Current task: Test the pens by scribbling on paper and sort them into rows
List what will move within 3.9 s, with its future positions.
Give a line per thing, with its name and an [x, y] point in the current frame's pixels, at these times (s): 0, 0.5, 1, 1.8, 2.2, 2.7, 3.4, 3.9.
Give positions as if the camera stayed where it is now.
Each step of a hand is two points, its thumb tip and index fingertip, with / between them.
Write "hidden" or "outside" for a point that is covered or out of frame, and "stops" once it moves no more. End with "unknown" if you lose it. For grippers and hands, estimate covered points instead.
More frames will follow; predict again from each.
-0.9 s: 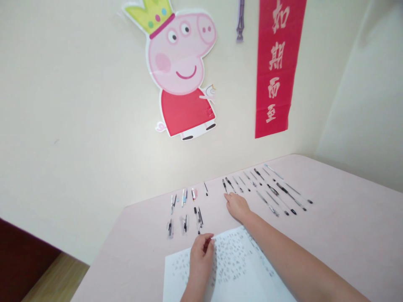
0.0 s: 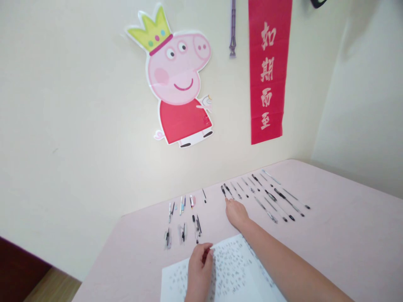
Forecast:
translucent pen barrel: hidden hidden hidden hidden hidden [211, 214] [204, 240] [204, 249]
left hand: [211, 249]/[213, 247] [211, 249]/[213, 248] [212, 249]/[213, 247] [210, 250]/[213, 247] [211, 250]/[213, 247] [211, 249]/[212, 247] [201, 240]/[204, 243] [201, 241]/[203, 243]
right hand: [230, 205]/[226, 199] [227, 203]/[225, 198] [220, 207]/[215, 203] [203, 217]/[202, 209] [214, 220]/[214, 221] [220, 219]/[216, 222] [206, 244]/[203, 242] [206, 214]/[206, 204]

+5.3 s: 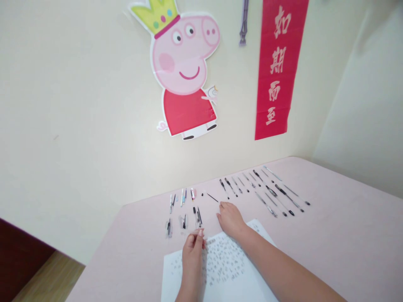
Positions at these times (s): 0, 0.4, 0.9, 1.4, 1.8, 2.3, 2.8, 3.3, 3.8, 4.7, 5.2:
translucent pen barrel: [199, 235] [196, 235] [189, 235] [188, 234] [188, 234] [190, 235] stops
black ink refill: [213, 198] [218, 204] [216, 203] [211, 221] [211, 226] [207, 230] [197, 233] hidden hidden hidden hidden
left hand: [203, 230]/[205, 235] [196, 229]/[200, 232] [189, 232]/[191, 233] [190, 232]/[191, 232] [190, 232]/[190, 232] [198, 229]/[195, 230] [203, 230]/[200, 230] [207, 231]/[204, 231] [205, 231]/[203, 232] stops
right hand: [218, 213]/[219, 208] [233, 209]/[228, 209] [228, 212]/[223, 211] [223, 222]/[222, 224] [225, 226]/[224, 228] [221, 229]/[220, 228] [214, 235]/[214, 234] [212, 236]/[214, 235] [212, 235]/[214, 234] [203, 199]/[201, 195] [203, 203]/[204, 203]

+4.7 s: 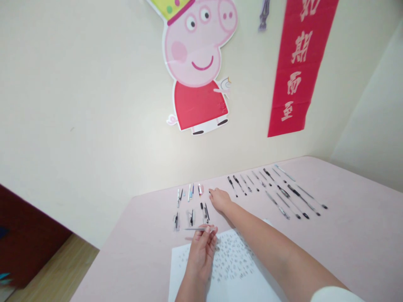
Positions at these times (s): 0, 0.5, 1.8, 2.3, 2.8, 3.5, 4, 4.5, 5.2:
small black pen end cap: [210, 190] [211, 197] [214, 223] stops
right hand: [211, 196]/[209, 191] [211, 200]/[212, 199] [214, 225]/[214, 223] [213, 227]/[214, 224] [212, 227]/[214, 225] [212, 228]/[213, 225] [212, 227]/[215, 227] [213, 227]/[216, 228] [213, 228]/[212, 225]

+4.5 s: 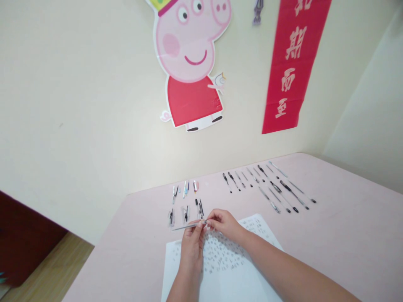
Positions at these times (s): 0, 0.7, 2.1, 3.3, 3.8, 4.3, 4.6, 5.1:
right hand: [205, 222]/[208, 223] [206, 223]/[205, 221] [208, 224]/[206, 224] [209, 219]/[212, 229] [208, 219]/[215, 230] [208, 219]/[214, 230] [208, 221]/[210, 225] [208, 222]/[211, 227]

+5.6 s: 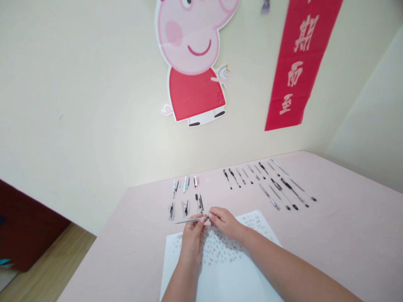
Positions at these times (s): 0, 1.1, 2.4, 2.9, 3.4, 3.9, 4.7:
translucent pen barrel: [192, 220] [192, 220] [224, 227] [265, 219] [272, 225] [268, 226] [262, 240]
small black pen end cap: [207, 216] [208, 217] [223, 247] hidden hidden hidden [274, 234]
left hand: [206, 217]/[203, 216] [206, 217]/[203, 215] [225, 232]/[223, 247] [225, 236]/[225, 244] [224, 239]/[226, 244] [234, 249]/[239, 247] [243, 266]/[253, 261]
right hand: [207, 214]/[212, 223] [207, 215]/[213, 224] [227, 221]/[214, 213] [257, 215]/[250, 221] [256, 226]/[259, 228] [254, 229]/[257, 232] [253, 250]/[251, 251]

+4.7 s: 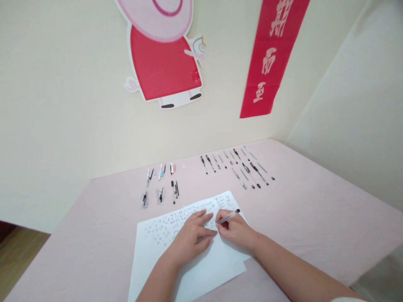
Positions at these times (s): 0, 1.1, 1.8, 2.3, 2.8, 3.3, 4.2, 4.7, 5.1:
translucent pen barrel: [229, 216] [227, 217] [229, 216] [228, 217] [232, 210] [234, 216] [203, 186] [183, 170] [183, 170]
small black pen end cap: [238, 211] [236, 211] [238, 209] [237, 211] [245, 205] [246, 219] [205, 196] [181, 181] [181, 179]
left hand: [210, 240]/[219, 235] [209, 240]/[219, 235] [208, 240]/[218, 235] [209, 241]/[218, 236] [209, 239]/[218, 235] [207, 232]/[215, 231] [191, 208]/[196, 211] stops
right hand: [220, 226]/[218, 227] [221, 226]/[219, 228] [222, 225]/[220, 227] [222, 225]/[220, 227] [221, 218]/[219, 218] [219, 214]/[214, 213] [198, 186]/[192, 181] [186, 173]/[178, 168] [186, 172]/[179, 166]

